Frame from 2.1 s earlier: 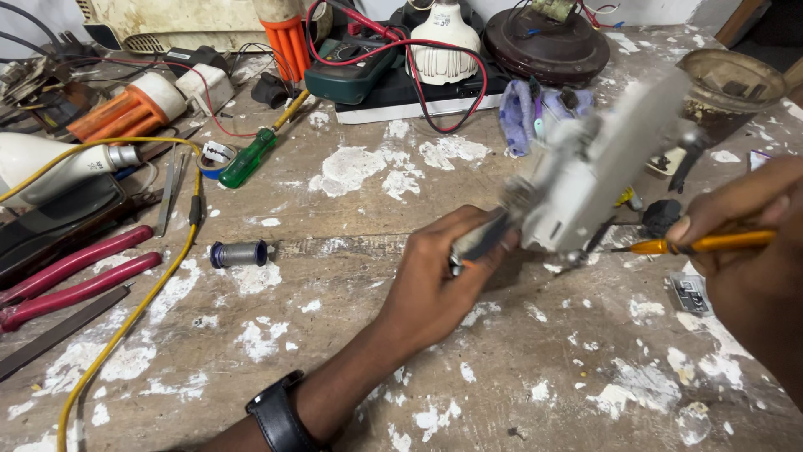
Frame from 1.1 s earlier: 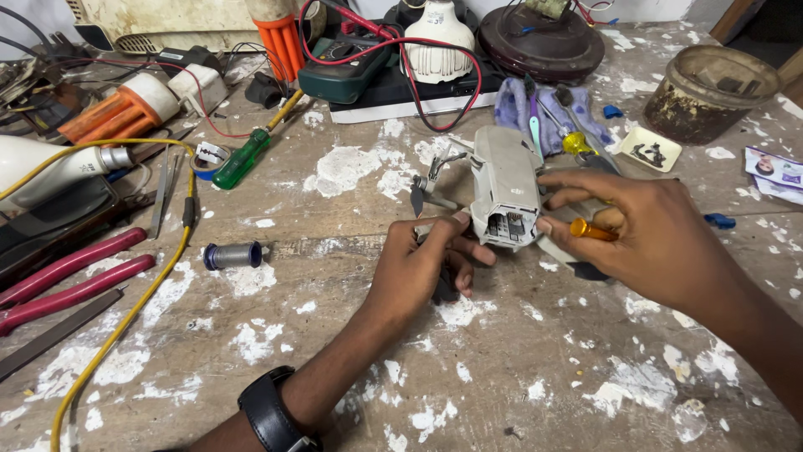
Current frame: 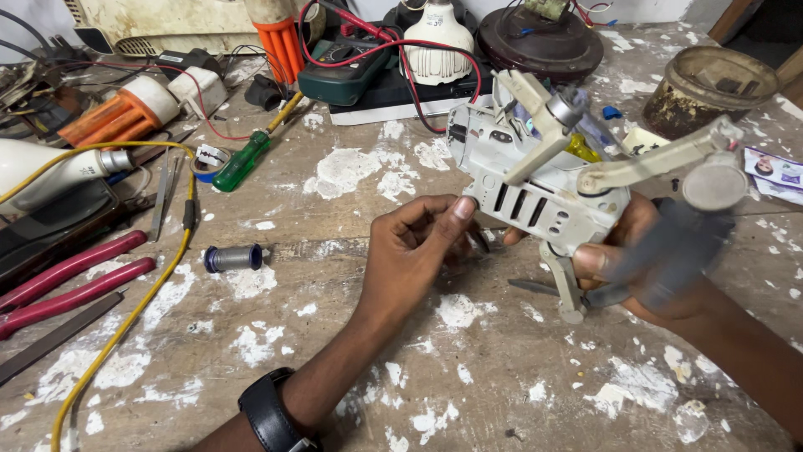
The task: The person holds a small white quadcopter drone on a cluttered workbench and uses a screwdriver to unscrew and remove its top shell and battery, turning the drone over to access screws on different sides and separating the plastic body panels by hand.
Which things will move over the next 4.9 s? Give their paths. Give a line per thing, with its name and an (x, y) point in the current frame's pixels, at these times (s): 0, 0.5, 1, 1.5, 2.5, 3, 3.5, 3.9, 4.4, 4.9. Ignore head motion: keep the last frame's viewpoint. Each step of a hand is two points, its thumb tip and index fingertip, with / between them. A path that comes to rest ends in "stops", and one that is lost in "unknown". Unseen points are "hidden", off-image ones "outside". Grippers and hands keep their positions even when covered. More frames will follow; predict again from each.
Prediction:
white quadcopter drone: (537, 182) (524, 168) (504, 171) (495, 179) (473, 193) (464, 210) (466, 207) (473, 204) (470, 206) (474, 211)
small orange screwdriver: (583, 245) (576, 257) (569, 272) (574, 264) (560, 260) (540, 258) (539, 259) (538, 251) (554, 265) (543, 274)
left hand: (465, 213)/(474, 219) (469, 220)/(450, 178) (434, 208)/(430, 175) (407, 227)/(419, 172) (384, 230)/(407, 178) (376, 237)/(405, 199) (423, 211)/(418, 188) (481, 283)/(452, 166) (474, 249)/(437, 168) (476, 260)/(442, 179)
right hand: (578, 254)/(558, 196) (586, 241)/(560, 220) (556, 228)/(528, 235) (548, 237)/(527, 249) (519, 235)/(512, 256) (508, 242)/(502, 269) (505, 236)/(510, 273) (509, 239)/(518, 287) (522, 238)/(522, 218) (538, 263)/(503, 229)

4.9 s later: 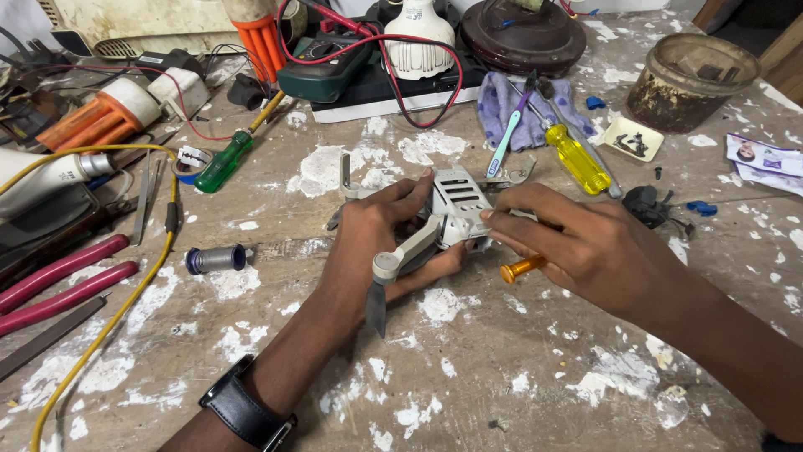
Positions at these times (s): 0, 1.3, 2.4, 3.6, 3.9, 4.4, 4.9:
white quadcopter drone: (459, 205) (457, 202) (456, 204) (461, 203) (462, 202) (492, 211) (505, 215)
small orange screwdriver: (529, 266) (509, 270) (503, 279) (512, 272) (514, 276) (557, 271) (577, 255)
left hand: (462, 254)/(427, 173) (446, 248)/(429, 193) (450, 255)/(430, 207) (467, 258)/(441, 171) (476, 267)/(443, 165) (492, 269)/(458, 186) (493, 266)/(466, 188)
right hand: (525, 255)/(489, 222) (513, 233)/(500, 207) (490, 245)/(494, 215) (500, 236)/(499, 212) (487, 244)/(482, 217) (506, 243)/(507, 184) (529, 223)/(527, 189)

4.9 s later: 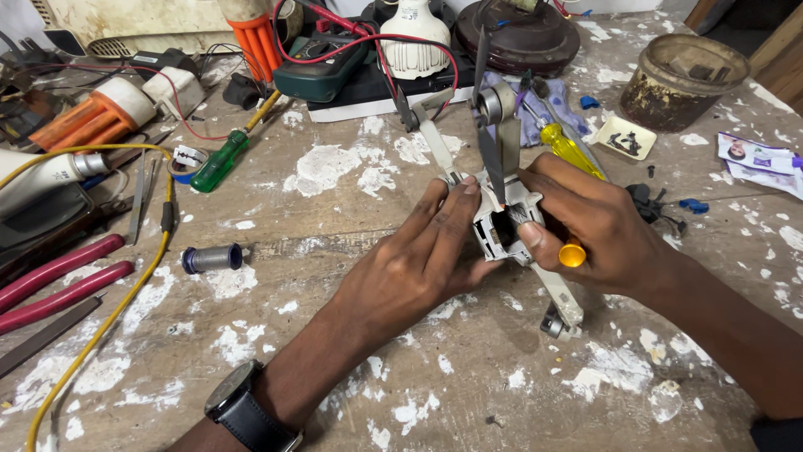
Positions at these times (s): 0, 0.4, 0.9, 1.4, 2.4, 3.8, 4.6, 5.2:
white quadcopter drone: (501, 213) (502, 212) (510, 212) (520, 193) (513, 183) (514, 186) (541, 199) (525, 195)
small orange screwdriver: (572, 252) (573, 243) (576, 257) (597, 279) (551, 277) (561, 283) (547, 299) (550, 278)
left hand: (489, 265)/(462, 187) (488, 260)/(459, 190) (493, 257)/(466, 193) (522, 284)/(474, 192) (486, 217)/(425, 94) (488, 228)/(431, 100) (491, 264)/(466, 117) (491, 264)/(463, 116)
right hand: (524, 221)/(522, 187) (526, 216)/(519, 176) (534, 218)/(539, 182) (541, 243)/(571, 203) (521, 239)/(553, 189) (525, 241)/(568, 189) (546, 238)/(604, 185) (522, 239)/(582, 181)

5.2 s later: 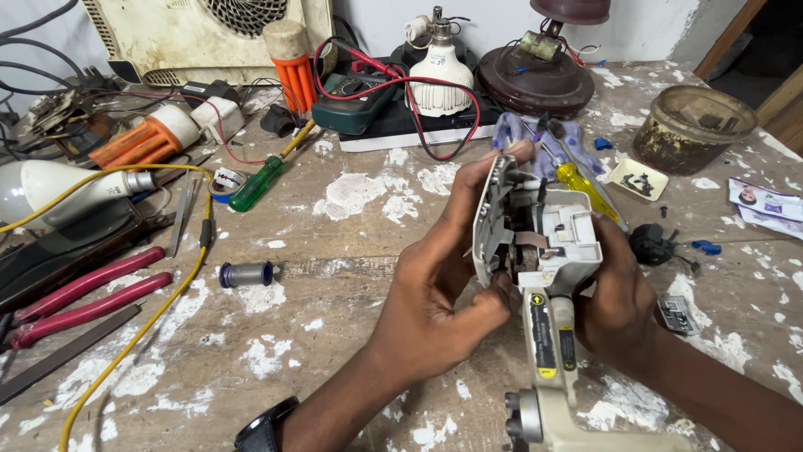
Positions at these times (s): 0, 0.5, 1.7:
white quadcopter drone: (542, 229) (520, 223) (559, 234)
small orange screwdriver: (563, 310) (566, 293) (628, 303)
left hand: (509, 293)/(488, 155) (499, 267)/(465, 139) (527, 283)/(470, 152)
right hand: (537, 270)/(597, 218) (551, 263)/(574, 208) (574, 285)/(558, 228)

